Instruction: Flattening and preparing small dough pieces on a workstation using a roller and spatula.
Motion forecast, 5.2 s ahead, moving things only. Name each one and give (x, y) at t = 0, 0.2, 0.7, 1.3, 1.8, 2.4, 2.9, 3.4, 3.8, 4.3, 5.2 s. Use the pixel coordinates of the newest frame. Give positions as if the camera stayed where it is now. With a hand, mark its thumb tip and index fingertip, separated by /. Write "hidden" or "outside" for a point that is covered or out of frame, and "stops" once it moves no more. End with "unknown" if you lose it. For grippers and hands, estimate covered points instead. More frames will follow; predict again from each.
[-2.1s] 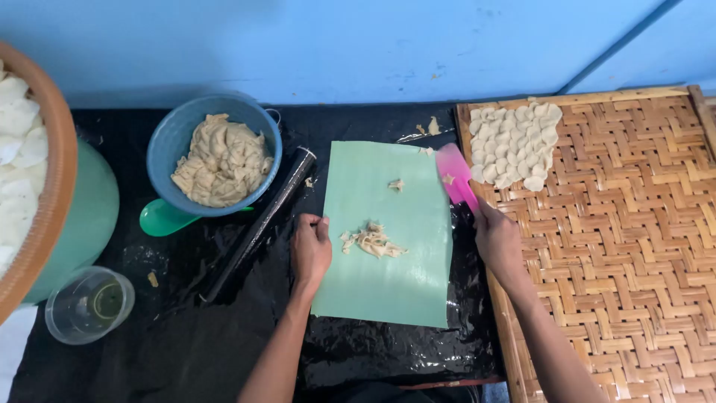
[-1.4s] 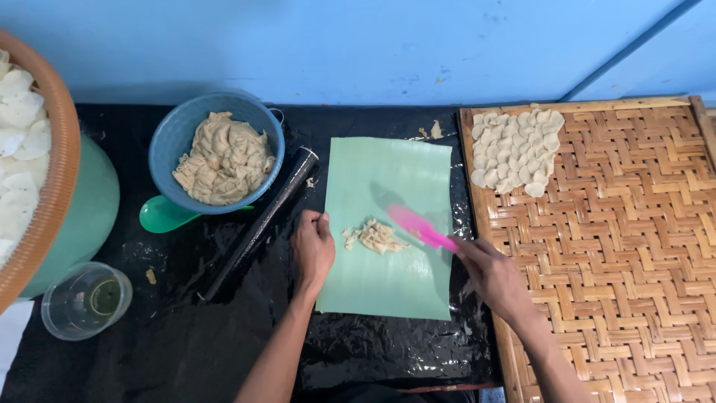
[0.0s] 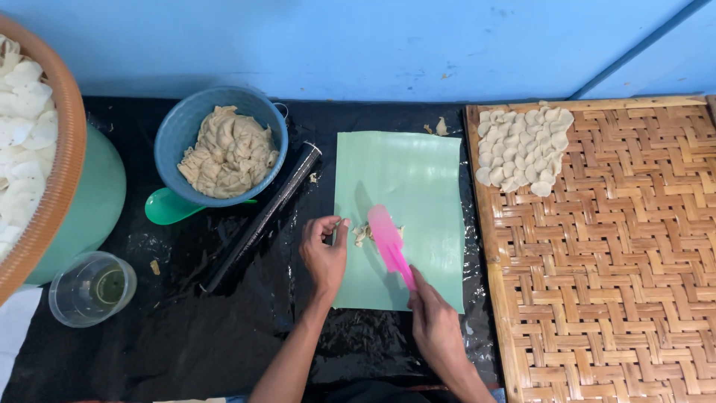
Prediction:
pink spatula: (401, 262) (410, 261) (400, 259) (481, 243) (513, 242) stops
black rolling pin: (262, 217) (262, 217) (262, 217) (262, 217) (311, 219) (366, 231) (369, 205) (363, 206) (371, 245) (379, 224) (379, 207)
left hand: (345, 221)/(337, 221) (341, 225)/(342, 220) (346, 240)/(347, 236) (274, 229)/(249, 216) (304, 242)/(283, 218) (359, 246)/(356, 210) (370, 171)/(358, 141) (349, 223)/(342, 193) (357, 263)/(354, 233) (364, 205)/(348, 175) (355, 219)/(355, 187)
right hand: (414, 297)/(413, 267) (418, 296)/(419, 267) (425, 303)/(425, 272) (477, 277)/(490, 252) (483, 272)/(505, 253) (408, 241)/(408, 210) (404, 177)/(410, 150) (413, 170)/(426, 149) (413, 242)/(415, 221) (409, 197)/(417, 169) (415, 193)/(430, 171)

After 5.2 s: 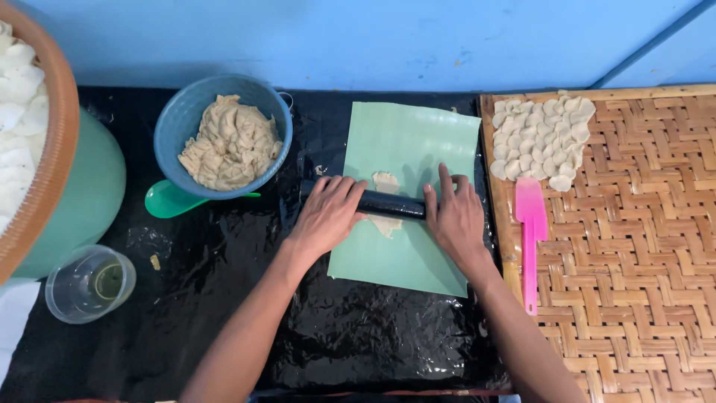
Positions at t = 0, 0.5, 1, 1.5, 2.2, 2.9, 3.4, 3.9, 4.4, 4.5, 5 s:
black rolling pin: (388, 205) (386, 222) (384, 250) (397, 228) (392, 216) (396, 279) (396, 254) (394, 217) (391, 213) (392, 225) (391, 219)
light green plastic sheet: (406, 197) (406, 197) (402, 196) (401, 212) stops
left hand: (363, 217)/(363, 184) (375, 267)/(354, 207) (353, 270)/(350, 241) (366, 247)/(367, 214) (375, 202)/(348, 166) (344, 304)/(356, 263) (355, 272)/(357, 244) (368, 219)/(353, 186) (369, 195)/(342, 156) (370, 229)/(348, 187) (366, 220)/(339, 184)
right hand: (427, 190)/(443, 167) (421, 237)/(441, 203) (424, 299)/(413, 277) (422, 232)/(426, 200) (415, 192)/(425, 160) (438, 303)/(433, 266) (424, 264)/(427, 239) (410, 209)/(413, 180) (406, 185)/(413, 152) (408, 218)/(419, 183) (401, 220)/(413, 186)

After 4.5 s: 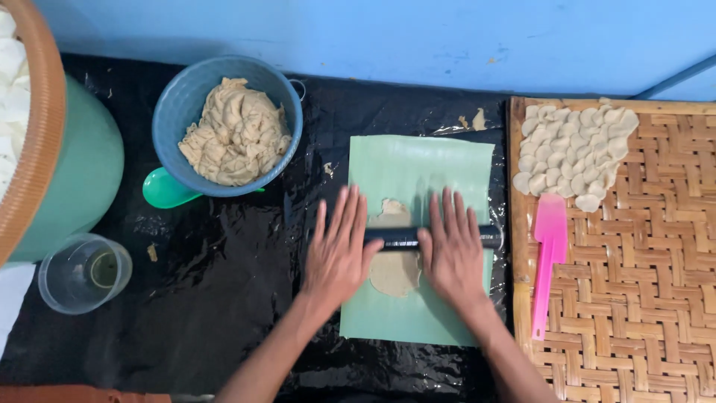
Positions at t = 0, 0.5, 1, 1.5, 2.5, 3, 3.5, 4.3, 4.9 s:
black rolling pin: (404, 238) (403, 231) (404, 190) (406, 213) (409, 274) (404, 204) (400, 214) (397, 281) (400, 257)
left hand: (380, 241)/(360, 195) (377, 231)/(350, 190) (370, 143)/(349, 113) (374, 231)/(375, 198) (385, 291)/(368, 248) (372, 220)/(367, 189) (384, 196)/(362, 158) (368, 305)/(361, 274) (378, 266)/(365, 225)
right hand: (422, 232)/(437, 194) (414, 233)/(430, 197) (422, 131)/(436, 106) (424, 159)/(440, 136) (406, 342)/(425, 289) (409, 281)/(416, 241) (433, 186)/(447, 154) (435, 318)/(446, 285) (434, 268)/(448, 233)

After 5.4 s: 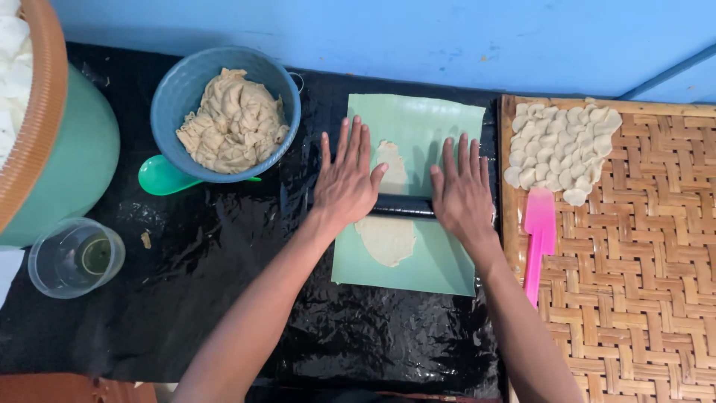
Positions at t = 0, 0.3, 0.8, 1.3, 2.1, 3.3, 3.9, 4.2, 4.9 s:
pink spatula: (537, 251) (537, 251) (537, 251) (537, 251) (537, 251) (534, 245) (210, 177) (219, 160) (239, 158)
black rolling pin: (402, 206) (395, 248) (398, 198) (393, 222) (346, 227) (273, 211) stops
left hand: (384, 166)/(361, 126) (374, 261)/(357, 216) (383, 157)/(359, 117) (378, 201)/(352, 161) (329, 267)/(306, 245) (372, 267)/(369, 248) (210, 168)/(208, 174) (225, 153)/(230, 158) (254, 136)/(244, 164)
right hand: (434, 168)/(450, 139) (423, 261)/(449, 225) (430, 159)/(450, 129) (428, 209)/(450, 177) (430, 316)/(417, 293) (526, 277)/(522, 277) (301, 157)/(310, 139) (288, 147)/(293, 127) (280, 146)/(284, 122)

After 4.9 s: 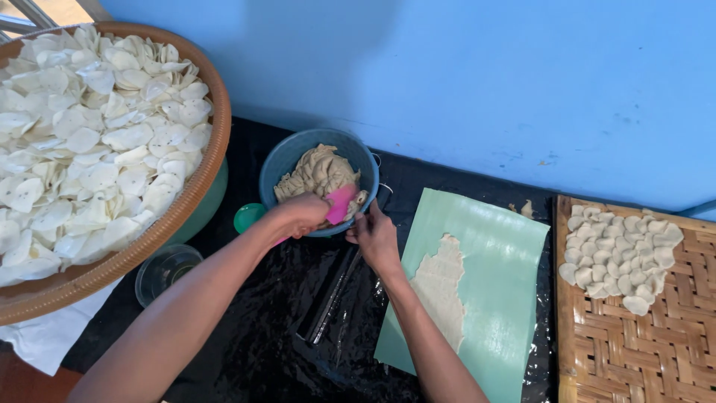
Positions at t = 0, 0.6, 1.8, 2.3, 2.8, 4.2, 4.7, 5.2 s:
black rolling pin: (341, 274) (341, 274) (341, 274) (341, 274) (356, 263) (406, 307) (406, 293) (406, 309)
small dough lump: (357, 203) (352, 210) (462, 286) (418, 312) (414, 319) stops
left hand: (333, 201)/(321, 223) (326, 207)/(311, 218) (323, 215)/(313, 209) (344, 271)/(335, 256) (356, 291)/(339, 263) (392, 317)/(397, 278) (400, 300)/(390, 265) (392, 324)/(395, 293)
right hand: (357, 212)/(362, 193) (359, 221)/(372, 199) (449, 289)/(454, 274) (407, 323)/(407, 304) (414, 329)/(408, 311) (443, 314)/(451, 280) (455, 263)/(478, 242) (456, 322)/(475, 293)

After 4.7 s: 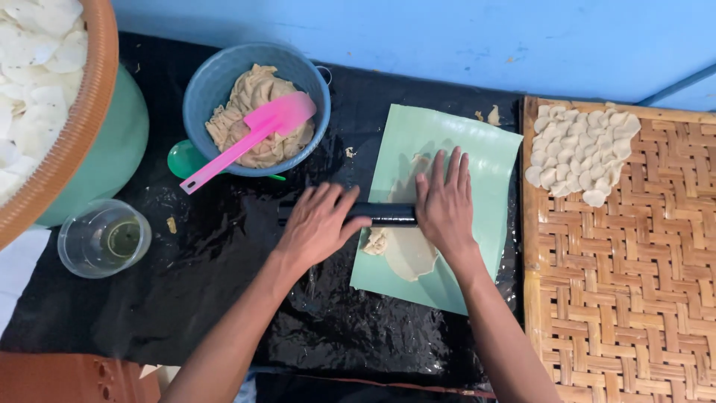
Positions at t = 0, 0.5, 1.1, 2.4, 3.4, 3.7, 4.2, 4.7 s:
black rolling pin: (373, 215) (373, 228) (378, 191) (381, 197) (390, 176) (388, 182) (402, 187) (397, 216)
light green plastic sheet: (436, 207) (436, 207) (436, 207) (436, 207) (436, 207) (436, 207) (446, 184) (447, 180)
left hand: (367, 223)/(353, 189) (361, 248)/(360, 216) (371, 188)/(353, 152) (375, 175)/(366, 141) (392, 139)/(370, 107) (380, 194)/(373, 170) (365, 211)/(364, 175) (372, 235)/(380, 205)
right hand: (421, 178)/(443, 153) (426, 236)/(443, 205) (423, 183)/(438, 155) (423, 166)/(445, 135) (434, 145)/(457, 116) (432, 167)/(460, 135) (419, 289)/(405, 278) (430, 213)/(437, 180)

